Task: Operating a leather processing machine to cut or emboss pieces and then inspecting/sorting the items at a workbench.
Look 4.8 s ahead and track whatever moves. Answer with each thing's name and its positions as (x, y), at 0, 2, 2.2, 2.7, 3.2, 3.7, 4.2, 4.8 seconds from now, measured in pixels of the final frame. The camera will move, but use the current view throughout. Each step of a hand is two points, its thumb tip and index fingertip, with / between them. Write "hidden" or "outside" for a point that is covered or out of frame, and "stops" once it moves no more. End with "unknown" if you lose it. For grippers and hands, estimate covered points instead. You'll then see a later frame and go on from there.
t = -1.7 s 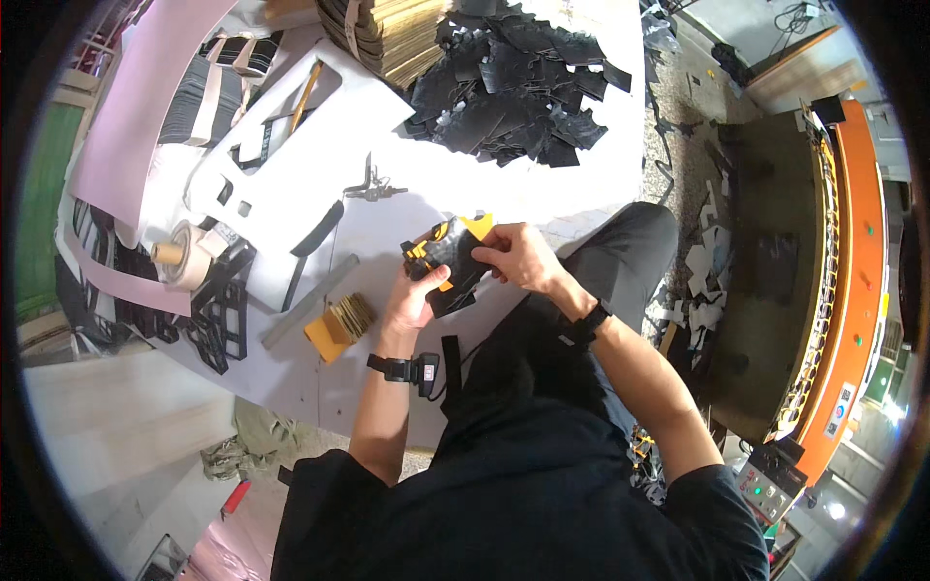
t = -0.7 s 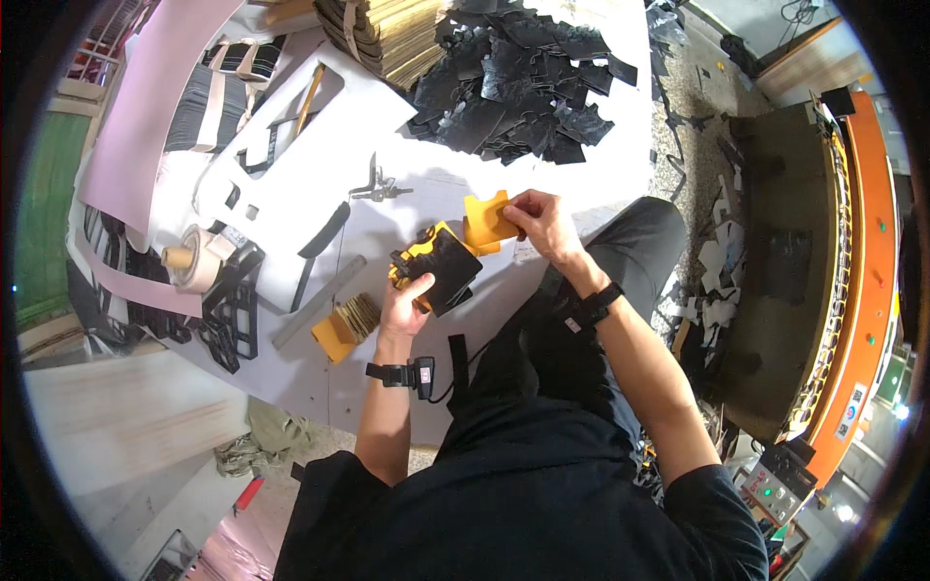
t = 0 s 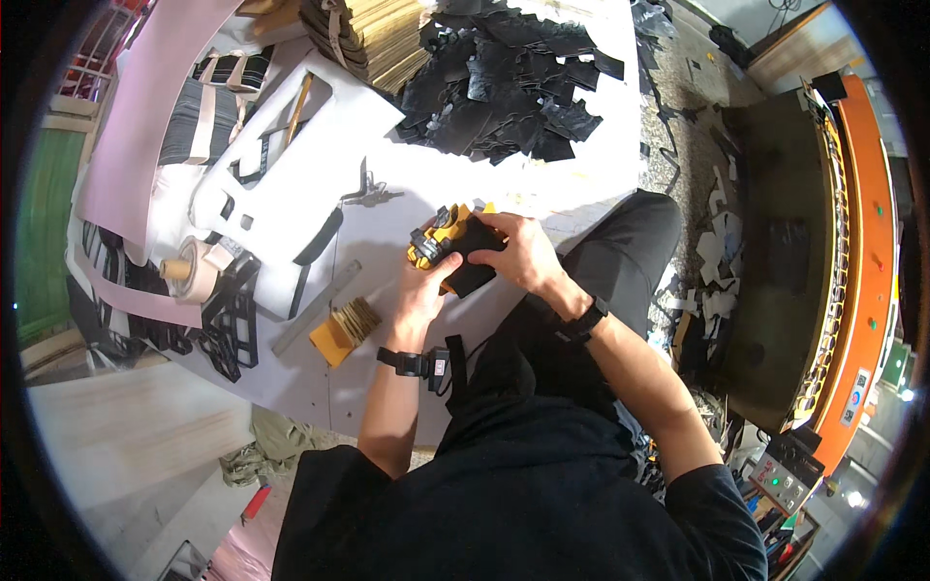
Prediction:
stack of black and yellow leather pieces: (453, 248) (457, 266) (445, 264) (457, 256) (467, 270) (470, 273) (450, 262) (468, 245)
yellow leather piece: hidden hidden hidden hidden hidden (484, 220) (514, 188) (514, 188)
left hand: (461, 254)/(448, 219) (453, 266)/(450, 240) (442, 272)/(439, 245) (453, 264)/(449, 237) (468, 279)/(462, 240) (469, 277)/(468, 240) (450, 265)/(441, 233) (437, 227)/(459, 221)
right hand: (472, 262)/(475, 220) (495, 206)/(494, 204) (509, 191)/(510, 186) (468, 246)/(478, 230) (482, 232)/(487, 227) (496, 219)/(495, 218) (492, 225)/(499, 211) (494, 264)/(491, 244)

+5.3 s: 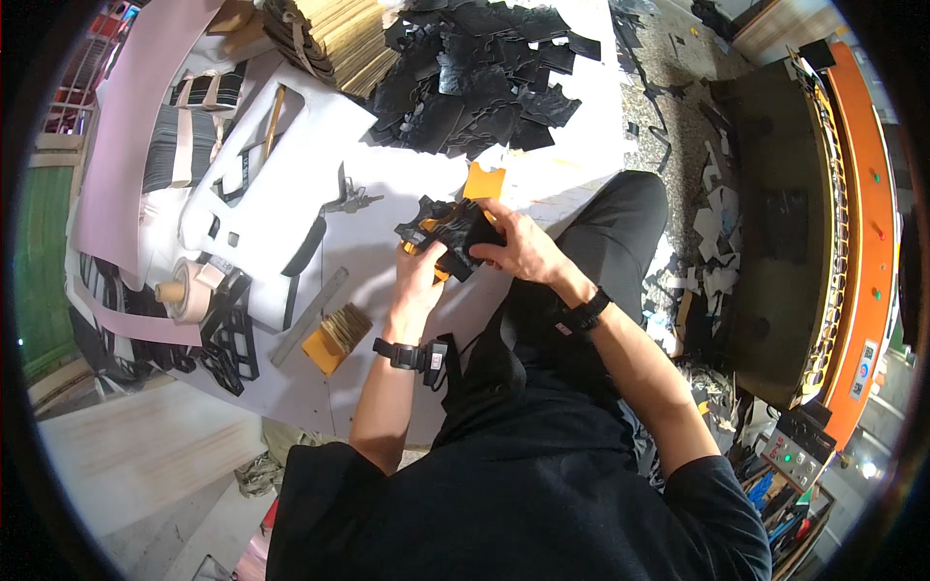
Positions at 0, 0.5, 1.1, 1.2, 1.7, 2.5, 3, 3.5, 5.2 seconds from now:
stack of black and yellow leather pieces: (445, 241) (428, 243) (431, 258) (431, 260) (411, 254) (421, 263) (423, 262) (409, 262) (424, 263)
black leather piece: (468, 232) (483, 156) hidden hidden hidden hidden hidden hidden hidden
yellow leather piece: hidden (437, 231) (450, 242) (449, 239) (467, 187) (483, 185) (479, 215) hidden hidden
left hand: (448, 241)/(446, 221) (431, 247)/(424, 227) (428, 258)/(424, 239) (421, 258)/(421, 236) (395, 252)/(403, 220) (422, 262)/(423, 240) (420, 266)/(419, 239) (412, 262)/(404, 226) (401, 275)/(419, 227)
right hand: (474, 250)/(476, 213) (493, 174)/(498, 163) (458, 226)/(462, 220) (454, 226)/(459, 220) (478, 178)/(478, 181) (496, 177)/(508, 169) (476, 196)/(483, 184) (461, 225)/(459, 215) (447, 233)/(456, 209)

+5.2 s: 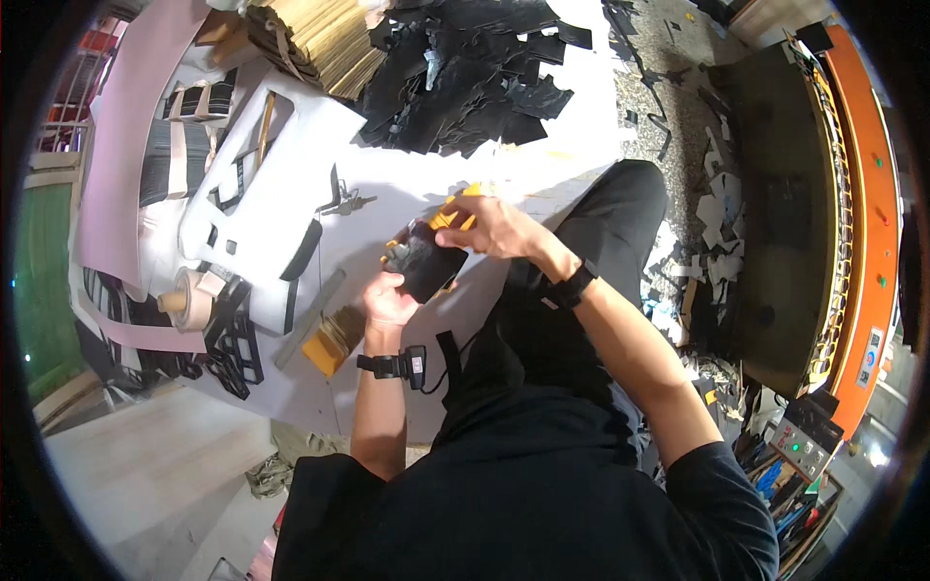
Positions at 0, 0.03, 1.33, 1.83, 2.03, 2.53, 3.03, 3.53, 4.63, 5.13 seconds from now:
stack of black and yellow leather pieces: (424, 260) (429, 254) (440, 243) (422, 240) (425, 241) (428, 238) (456, 243) (431, 243) (434, 243) (436, 235)
black leather piece: (429, 263) (435, 256) (474, 226) (478, 119) hidden hidden hidden hidden hidden hidden
yellow leather piece: hidden hidden hidden (439, 236) (447, 237) (477, 195) hidden hidden hidden hidden
black leather piece: hidden hidden hidden hidden hidden (434, 234) (465, 244) (484, 222) hidden hidden
black leather piece: hidden hidden hidden hidden hidden hidden hidden hidden (448, 244) (466, 222)
left hand: (401, 272)/(418, 224) (404, 272)/(421, 223) (429, 254)/(428, 212) (424, 243)/(417, 208) (430, 247)/(422, 211) (435, 249)/(428, 207) (448, 242)/(458, 215) (431, 245)/(429, 218) (427, 250)/(425, 219) (429, 230)/(440, 210)
right hand: (447, 229)/(455, 205) (440, 243)/(447, 215) (466, 214)/(454, 214) (489, 107)/(490, 123) (469, 171)/(470, 181) (486, 198)/(483, 204) (469, 232)/(478, 223) (485, 212)/(495, 210) (455, 231)/(467, 220) (471, 214)/(466, 209)

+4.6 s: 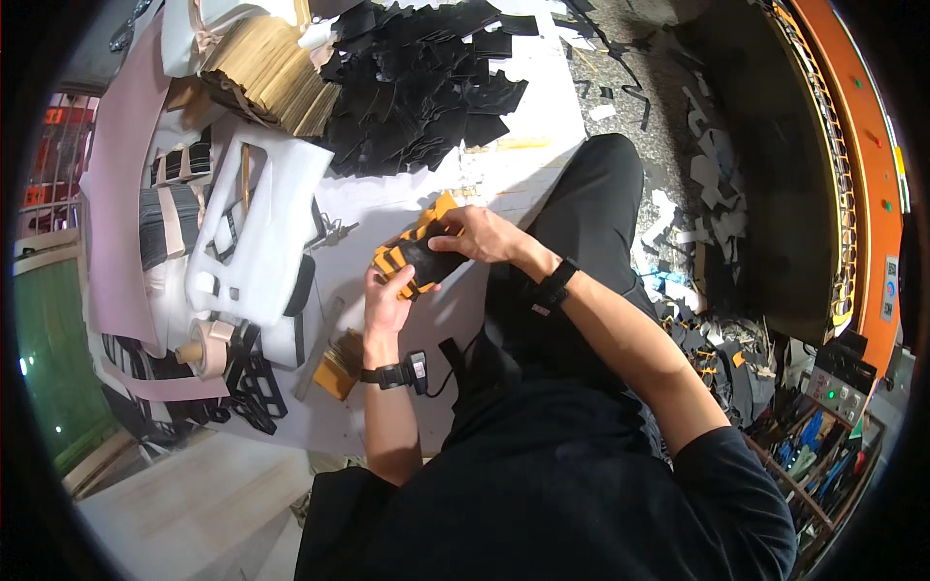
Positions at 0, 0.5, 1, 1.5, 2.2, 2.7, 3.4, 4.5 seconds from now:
stack of black and yellow leather pieces: (417, 259) (416, 251) (404, 257) (379, 261) (425, 244) (377, 258) (408, 252) (417, 245)
black leather piece: (430, 257) (443, 233) hidden hidden hidden hidden hidden hidden
yellow leather piece: hidden hidden (413, 251) (437, 221) hidden hidden hidden hidden
black leather piece: hidden hidden hidden (387, 258) (447, 237) (420, 219) hidden hidden
yellow leather piece: hidden hidden hidden hidden hidden (386, 257) (432, 250) hidden
left hand: (410, 267)/(405, 237) (408, 247)/(416, 226) (394, 259)/(396, 239) (370, 259)/(371, 244) (415, 243)/(419, 224) (374, 257)/(375, 238) (401, 242)/(404, 230) (414, 250)/(407, 233)
right hand: (432, 244)/(446, 230) (445, 224)/(442, 219) (433, 182)/(442, 174) (446, 220)/(454, 210) (453, 222)/(457, 233) (428, 202)/(434, 207) (441, 233)/(443, 229) (439, 231)/(447, 233)

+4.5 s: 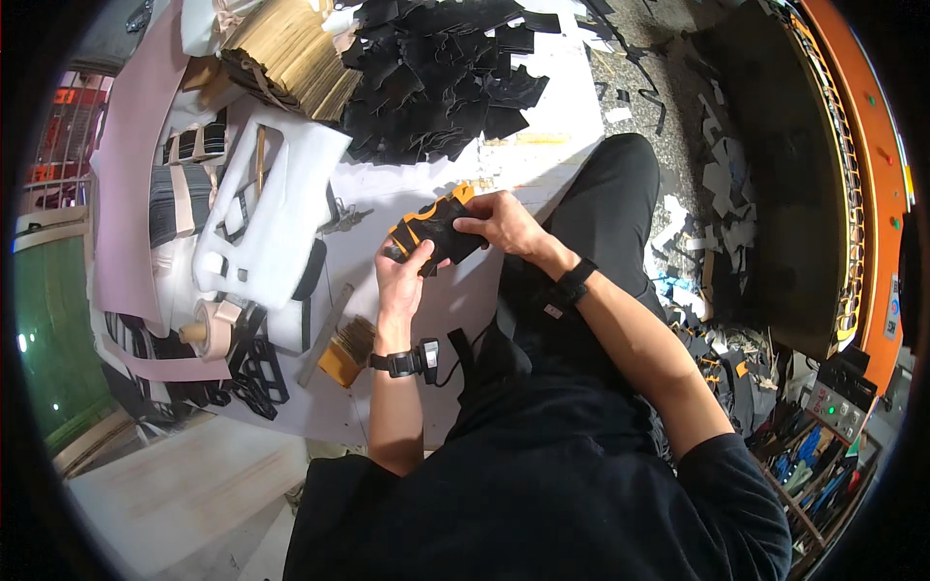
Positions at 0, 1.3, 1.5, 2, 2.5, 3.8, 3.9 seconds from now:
stack of black and yellow leather pieces: (430, 235) (419, 240) (390, 232) (444, 226) (409, 232) (438, 237) (447, 238)
yellow leather piece: hidden (436, 229) (454, 217) hidden hidden hidden hidden
black leather piece: hidden hidden (396, 228) (457, 225) (469, 231) hidden hidden
left hand: (427, 240)/(421, 222) (413, 232)/(412, 220) (377, 226)/(380, 218) (429, 232)/(432, 213) (407, 236)/(401, 224) (402, 235)/(414, 235) (418, 231)/(427, 233)
right hand: (453, 222)/(461, 225) (451, 209)/(452, 204) (461, 194)/(464, 188) (461, 215)/(470, 204) (475, 223)/(483, 214) (440, 228)/(449, 226) (446, 229)/(453, 224)

